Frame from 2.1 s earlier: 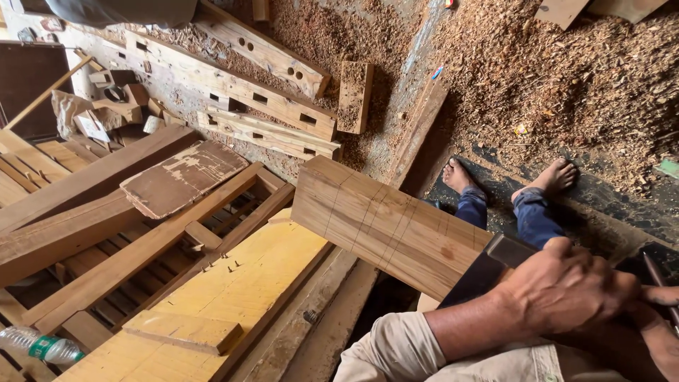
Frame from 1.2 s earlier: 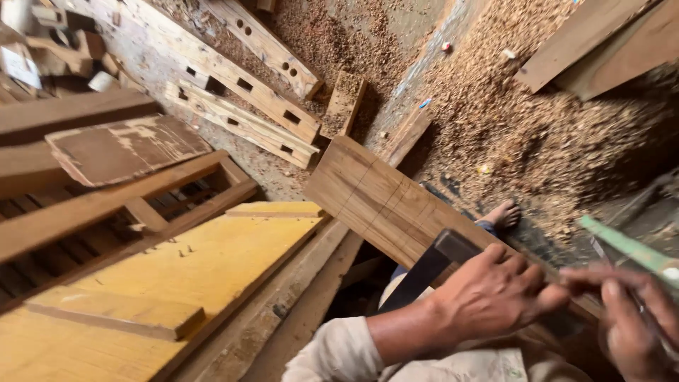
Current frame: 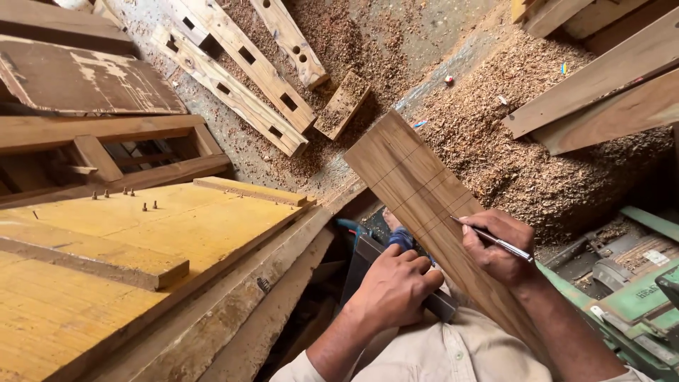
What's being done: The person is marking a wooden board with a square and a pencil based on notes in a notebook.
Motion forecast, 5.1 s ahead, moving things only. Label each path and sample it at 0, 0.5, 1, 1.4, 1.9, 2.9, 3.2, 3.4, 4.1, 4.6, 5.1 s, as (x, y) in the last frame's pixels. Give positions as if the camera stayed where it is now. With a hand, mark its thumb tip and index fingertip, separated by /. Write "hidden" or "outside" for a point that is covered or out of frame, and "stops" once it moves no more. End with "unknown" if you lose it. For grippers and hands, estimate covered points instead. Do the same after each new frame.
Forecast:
black metal try square: (367, 253) (360, 241) (382, 245) (394, 250) (400, 245) (498, 256) (498, 255) (496, 249) (499, 245) (498, 244) (492, 245)
metallic marking pencil: (494, 240) (503, 242) (523, 251) (528, 252) (511, 241) (616, 356) (605, 352) (587, 333) (594, 331) (592, 333) (656, 304)
left hand: (426, 305)/(425, 287) (405, 286)/(412, 272) (386, 255)/(391, 241) (398, 262)/(405, 244) (433, 300)/(445, 278) (563, 324)/(569, 306) (566, 318)/(571, 300) (558, 304)/(568, 288) (567, 298)/(563, 282) (568, 296)/(563, 283) (553, 291)/(550, 273)
right hand: (470, 225)/(465, 218) (483, 225)/(479, 219) (507, 228)/(506, 219) (516, 233)/(515, 217) (484, 236)/(503, 210) (579, 336)/(585, 320) (576, 327)/(580, 314) (561, 318)/(564, 309) (565, 317)/(572, 308) (563, 319)/(568, 311) (606, 277)/(599, 258)

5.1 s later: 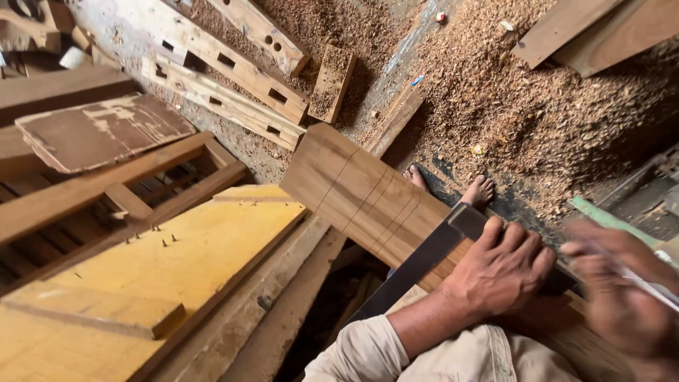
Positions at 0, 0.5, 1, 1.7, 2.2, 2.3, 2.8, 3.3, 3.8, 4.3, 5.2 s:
black metal try square: (458, 225) (448, 220) (443, 244) (453, 235) (456, 234) (457, 234) (425, 261) (430, 255) (480, 241) stops
metallic marking pencil: (634, 278) (435, 250) (477, 241) (597, 239) (581, 241) (569, 240) (452, 233) (463, 233) (607, 244) (617, 313) (622, 309)
left hand: (533, 265)/(527, 245) (475, 241)/(495, 250) (533, 271)/(538, 255) (552, 296)/(534, 257) (536, 282)/(535, 255) (535, 284)/(534, 258) (523, 282)/(527, 264) (531, 267)/(530, 253) (559, 289)/(559, 262) (592, 322)/(565, 273) (596, 313)/(563, 273)
right hand: (570, 253)/(564, 229) (403, 263)/(406, 252) (441, 237)/(443, 234) (558, 226)/(563, 214) (539, 229)/(543, 215) (531, 231)/(533, 219) (432, 242)/(436, 230) (428, 244)/(433, 236) (563, 238)/(563, 220) (586, 306)/(587, 288) (587, 302)/(589, 286)

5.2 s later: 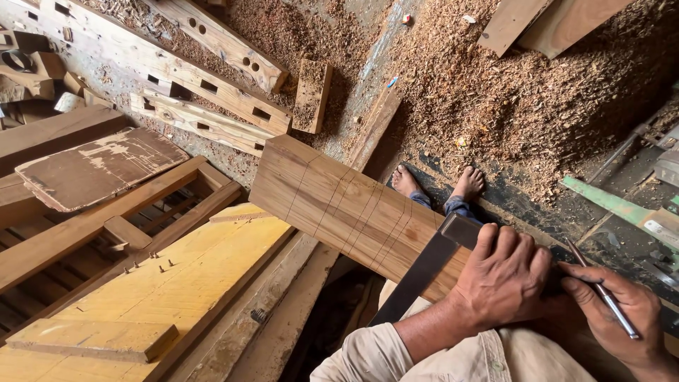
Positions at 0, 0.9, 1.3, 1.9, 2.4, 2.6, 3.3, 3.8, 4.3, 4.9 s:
black metal try square: (452, 232) (452, 225) (458, 219) (456, 238) (457, 237) (458, 237) (438, 260) (428, 270) (435, 265) (428, 273)
metallic marking pencil: (603, 290) (396, 285) (443, 251) (525, 191) (543, 200) (543, 206) (480, 227) (459, 248) (465, 245) (459, 240)
left hand: (567, 295)/(532, 258) (534, 256)/(523, 252) (527, 269)/(538, 256) (533, 276)/(532, 255) (536, 278)/(537, 256) (537, 277)/(541, 252) (533, 281)/(534, 274) (538, 279)/(538, 270) (535, 282)/(541, 269) (533, 290)/(536, 272)
right hand: (568, 285)/(569, 269) (386, 288)/(388, 275) (405, 275)/(409, 263) (489, 198)/(491, 188) (509, 204)/(510, 194) (505, 209)/(505, 198) (455, 242)/(455, 232) (445, 249)/(442, 237) (434, 257)/(436, 245) (443, 250)/(447, 234)

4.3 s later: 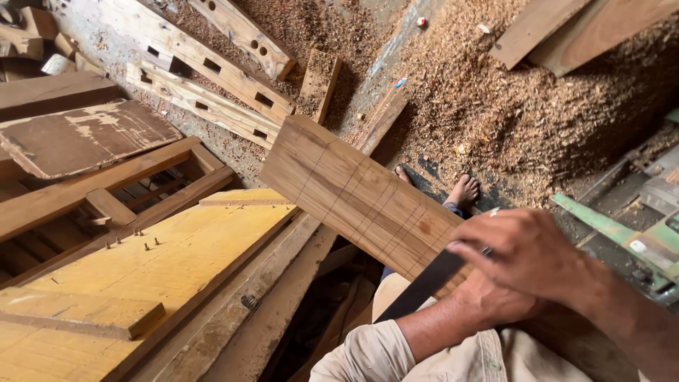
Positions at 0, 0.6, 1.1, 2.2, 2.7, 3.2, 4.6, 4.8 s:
black metal try square: (439, 270) (432, 277) (420, 292) (474, 253) (481, 253) (494, 265) (475, 258) (480, 250)
metallic marking pencil: (480, 249) (473, 244) (455, 264) (604, 300) (594, 308) (580, 311) (564, 303) (514, 312)
left hand: (540, 292)/(547, 280) (538, 300)/(541, 282) (538, 300)/(542, 284) (558, 293)/(558, 271) (569, 297)/(567, 280) (580, 309)/(587, 292) (553, 311)/(544, 293) (500, 281)/(487, 264)
right hand: (447, 260)/(449, 249) (457, 253)/(462, 238) (443, 268)/(449, 255) (574, 287)/(563, 275) (569, 310)/(567, 296) (570, 324)/(565, 316) (556, 283)/(540, 266) (481, 299)/(475, 274)

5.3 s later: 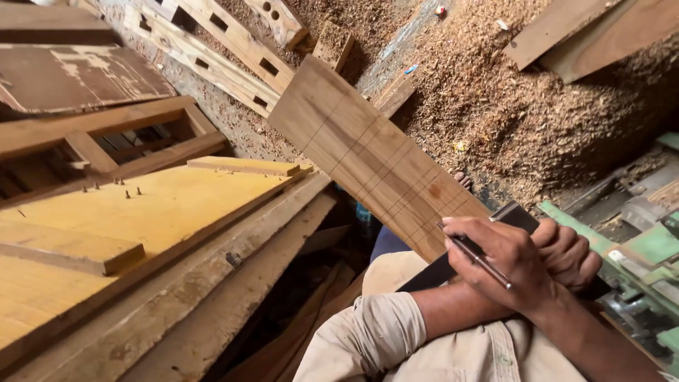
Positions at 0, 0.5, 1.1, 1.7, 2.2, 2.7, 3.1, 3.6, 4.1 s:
black metal try square: (509, 218) (519, 210) (517, 208) (520, 210) (517, 210) (500, 220) (513, 230) (489, 215) (490, 218)
metallic marking pencil: (475, 257) (483, 252) (491, 246) (477, 259) (464, 266) (567, 294) (637, 313) (608, 294) (612, 298)
left hand: (521, 239)/(534, 257) (532, 228)/(543, 250) (527, 227)/(541, 248) (529, 234)/(539, 250) (583, 254)/(575, 246) (516, 245)/(522, 227) (591, 279)/(586, 263) (574, 271)/(569, 244) (574, 271)/(569, 249)
right hand: (456, 250)/(452, 229) (460, 247)/(453, 229) (467, 237)/(461, 220) (453, 249)/(446, 236) (440, 257)/(429, 250) (569, 247)/(564, 227) (598, 299)/(601, 283) (571, 284)/(576, 275) (576, 285)/(582, 275)

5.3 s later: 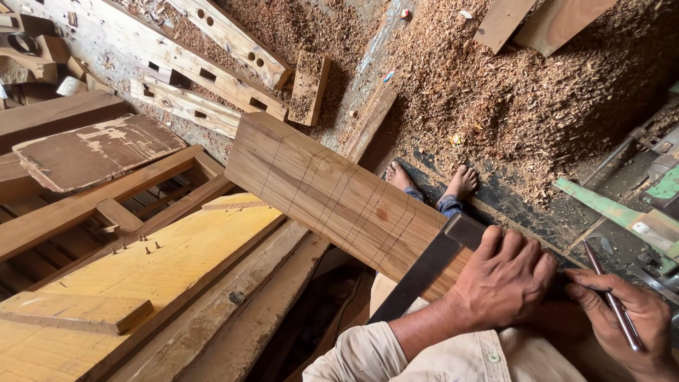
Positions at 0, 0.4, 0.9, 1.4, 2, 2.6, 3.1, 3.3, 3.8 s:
black metal try square: (456, 233) (459, 234) (425, 271) (451, 246) (460, 241) (463, 243) (463, 242) (464, 242) (448, 259)
metallic marking pencil: (612, 297) (630, 261) (446, 250) (475, 234) (600, 220) (592, 227) (563, 236) (545, 242) (495, 233)
left hand: (545, 279)/(538, 259) (539, 281)/(537, 262) (537, 287)/(538, 278) (534, 287)/(545, 270) (544, 283)/(541, 264) (548, 285)/(545, 262) (544, 290)/(544, 263) (539, 296)/(533, 279) (542, 296)/(536, 286)
right hand: (575, 288)/(578, 277) (568, 243)/(554, 228) (431, 252)/(434, 242) (447, 237)/(450, 226) (550, 214)/(554, 203) (544, 222)/(547, 210) (521, 235)/(522, 221) (505, 242)/(503, 228) (459, 248)/(459, 234)

